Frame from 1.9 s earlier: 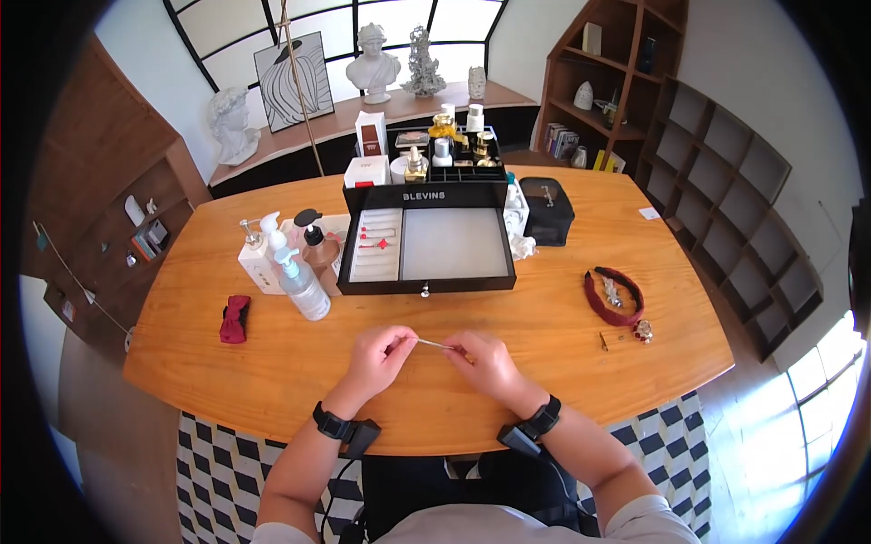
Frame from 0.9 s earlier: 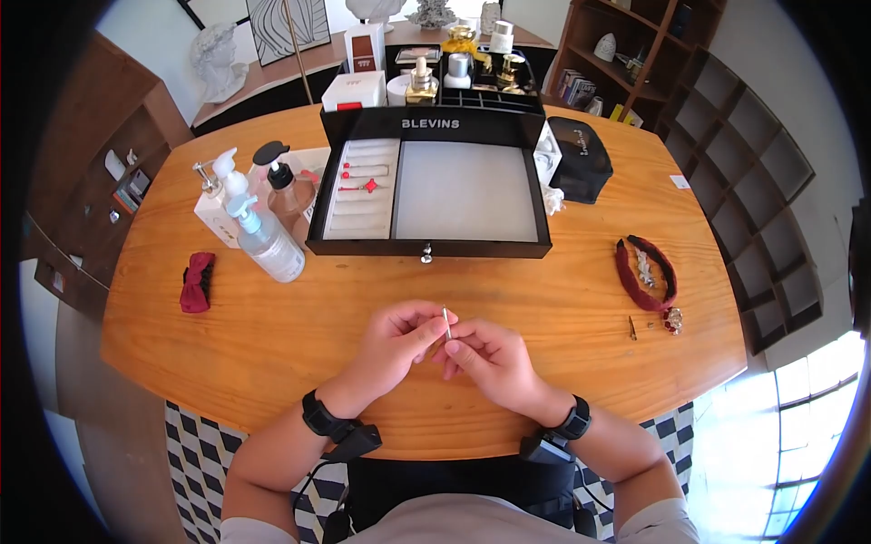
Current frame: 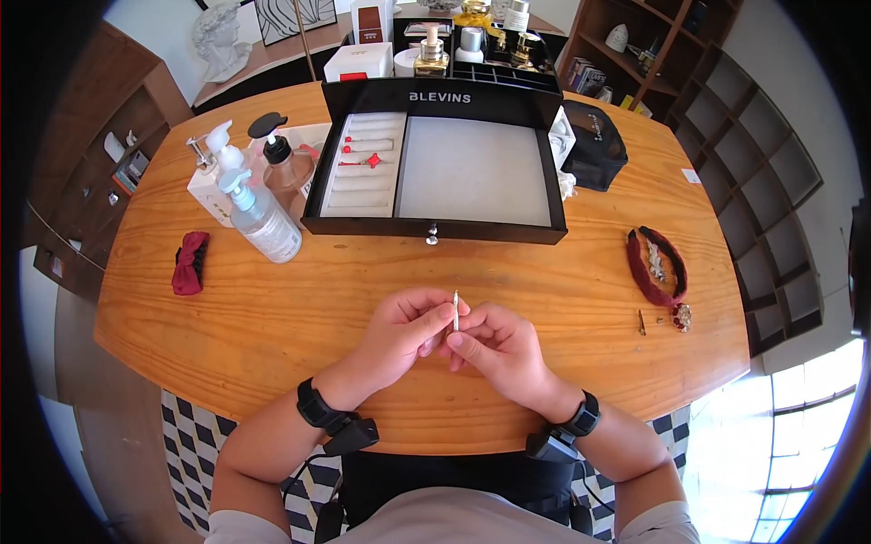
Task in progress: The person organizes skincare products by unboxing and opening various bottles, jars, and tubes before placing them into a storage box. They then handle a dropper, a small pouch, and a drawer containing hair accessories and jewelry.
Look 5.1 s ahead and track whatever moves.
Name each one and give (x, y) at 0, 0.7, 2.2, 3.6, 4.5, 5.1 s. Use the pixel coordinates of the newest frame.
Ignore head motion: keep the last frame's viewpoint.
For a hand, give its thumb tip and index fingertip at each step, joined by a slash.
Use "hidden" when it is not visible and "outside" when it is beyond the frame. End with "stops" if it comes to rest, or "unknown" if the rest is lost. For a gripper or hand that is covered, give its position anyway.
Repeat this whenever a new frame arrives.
slim silver-white hair clip: (456, 311) (458, 315) (458, 358) (458, 366) (453, 365) (442, 342)
left hand: (448, 308)/(461, 312) (450, 310)/(463, 316) (462, 333)/(463, 358) (464, 341)/(465, 365) (464, 345)/(469, 366) (455, 327)/(453, 339)
right hand: (453, 338)/(449, 333) (449, 337)/(462, 334) (477, 332)/(474, 324) (476, 340)/(473, 332) (474, 337)/(474, 337) (478, 322)/(464, 323)

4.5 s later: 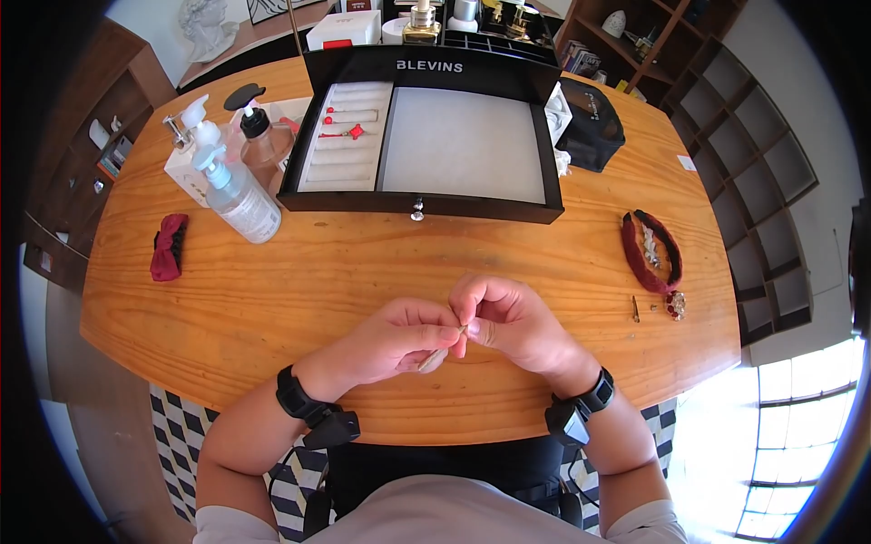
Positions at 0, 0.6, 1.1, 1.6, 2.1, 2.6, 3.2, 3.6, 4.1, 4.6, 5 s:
slim silver-white hair clip: (440, 354) (428, 329) (449, 309) (452, 310) (454, 310) (456, 307) (439, 314) (440, 313) (439, 312) stops
left hand: (452, 332)/(458, 355) (443, 313)/(440, 325) (452, 316)/(442, 325) (455, 321)/(445, 327) (459, 321)/(451, 327) unknown
right hand: (463, 323)/(463, 323) (467, 307)/(452, 307) (463, 308)/(454, 301) (463, 310)/(461, 305) (465, 310)/(463, 305) (466, 310)/(462, 304) (471, 296)/(462, 279) (468, 297)/(460, 289) (466, 294)/(458, 287) (488, 278)/(504, 289) (643, 314)/(654, 309)

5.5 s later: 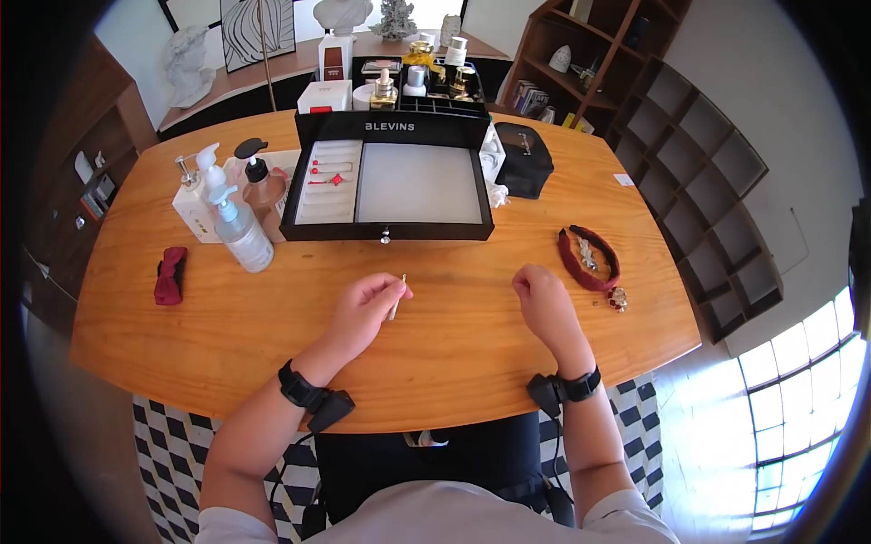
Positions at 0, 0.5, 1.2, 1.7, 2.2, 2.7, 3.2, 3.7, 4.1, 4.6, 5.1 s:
slim silver-white hair clip: (397, 299) (398, 302) (399, 303) (400, 304) (414, 294) (414, 294) (415, 294) (414, 296) (415, 299) (417, 305) (420, 305)
small bronze metal hair clip: (569, 325) (561, 351) (563, 338) (436, 271) (430, 276) (422, 291) (422, 293) (418, 292) (419, 296) (423, 301) (426, 302)
left hand: (401, 284)/(410, 300) (405, 288)/(412, 303) (404, 289)/(411, 305) (405, 290)/(412, 306) (414, 297)/(417, 309) (414, 299)/(415, 305) (415, 299)/(414, 302) (415, 302)/(414, 306) (418, 306)/(414, 312) (418, 309)/(418, 315) (420, 309)/(422, 318)
right hand: (521, 281)/(524, 280) (544, 320)/(550, 309) (565, 343)/(570, 338) (437, 278)/(435, 266) (442, 276)/(439, 269) (437, 289)/(434, 282) (436, 291)/(432, 282) (431, 291)/(425, 283) (427, 299)/(420, 294) stops

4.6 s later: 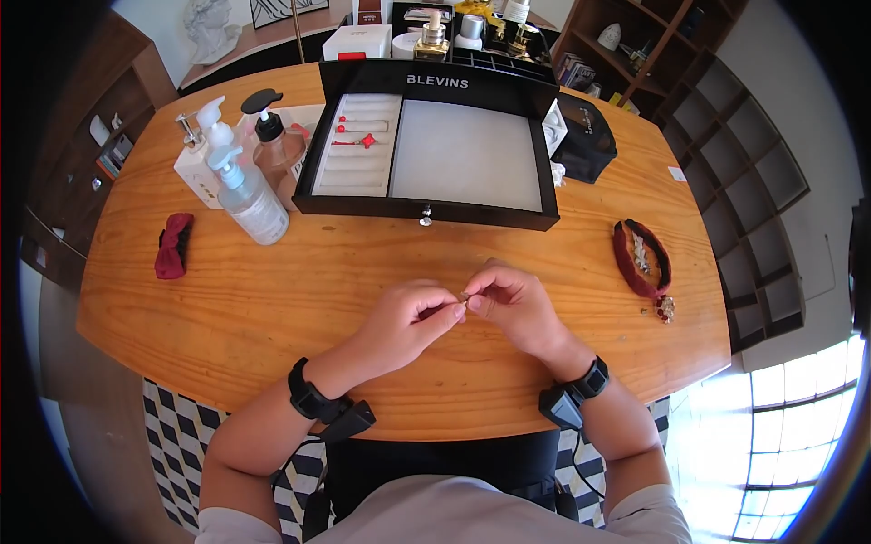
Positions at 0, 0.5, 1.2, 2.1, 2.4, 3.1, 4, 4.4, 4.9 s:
small bronze metal hair clip: (464, 298) (467, 301) (466, 294) (465, 289) (461, 286) (465, 286) (469, 291) (482, 268) (475, 268)
left hand: (459, 311)/(458, 316) (462, 313)/(462, 320) (461, 306)/(460, 306) (458, 302)/(454, 302) (459, 302)/(457, 300) (460, 304)/(462, 302) (458, 306)/(458, 303) (452, 298)/(453, 297) (455, 297)/(447, 303)
right hand: (468, 302)/(464, 293) (469, 305)/(467, 297) (471, 293)/(468, 288) (472, 292)/(468, 279) (474, 289)/(463, 280) (475, 286)/(463, 283) (485, 284)/(473, 289) (497, 264)/(485, 269) (495, 263)/(481, 269)

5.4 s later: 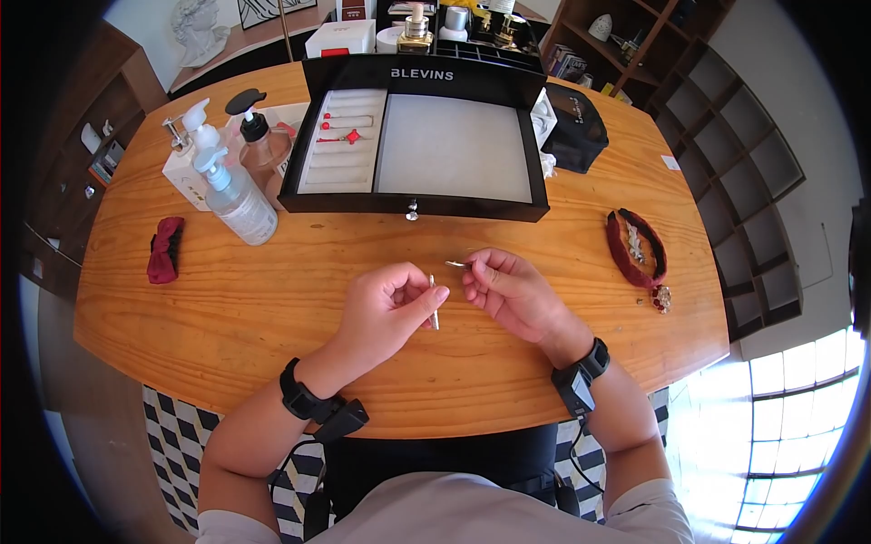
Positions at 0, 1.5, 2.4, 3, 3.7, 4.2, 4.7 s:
slim silver-white hair clip: (434, 302) (441, 302) (427, 283) (424, 281) (428, 282) (451, 293) hidden
small bronze metal hair clip: (457, 264) (449, 296) (479, 246) (447, 315) (438, 326) stops
left hand: (443, 293)/(429, 302) (448, 303)/(426, 303) (429, 279)/(428, 260) (428, 279)/(417, 260) (428, 277)/(426, 259) (440, 294)/(446, 288) (442, 297)/(446, 294)
right hand: (481, 260)/(470, 265) (461, 293)/(459, 291) (497, 250)/(489, 247) (458, 311)/(453, 303) (458, 303)/(456, 291) (460, 293)/(469, 285) (454, 304)/(468, 296)

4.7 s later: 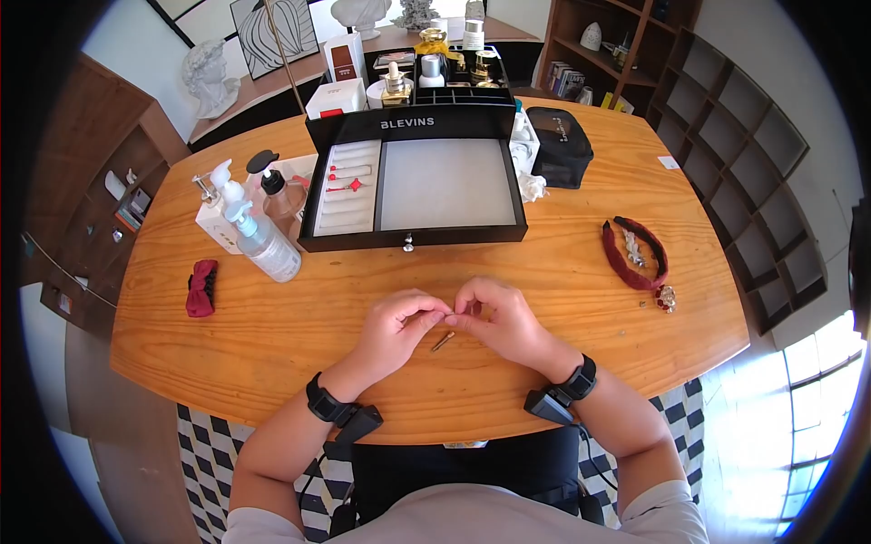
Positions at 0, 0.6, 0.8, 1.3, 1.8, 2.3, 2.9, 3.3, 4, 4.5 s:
slim silver-white hair clip: hidden hidden hidden hidden (447, 312) (448, 315) hidden hidden hidden (350, 202)
left hand: (439, 314)/(443, 311) (442, 319)/(443, 317) (442, 319)/(445, 318) (440, 316)/(445, 316) (438, 313)/(439, 311) (439, 314)/(442, 310) (404, 287)/(416, 276) (328, 200)/(336, 188) (342, 204)/(345, 198) (448, 347)/(442, 336)
right hand: (449, 319)/(461, 311) (448, 324)/(462, 318) (448, 324)/(460, 317) (448, 324)/(460, 319) (453, 315)/(455, 313) (458, 312)/(459, 309) (462, 295)/(463, 281) (466, 289)/(467, 279) (466, 298)/(467, 287) (475, 295)/(484, 290)

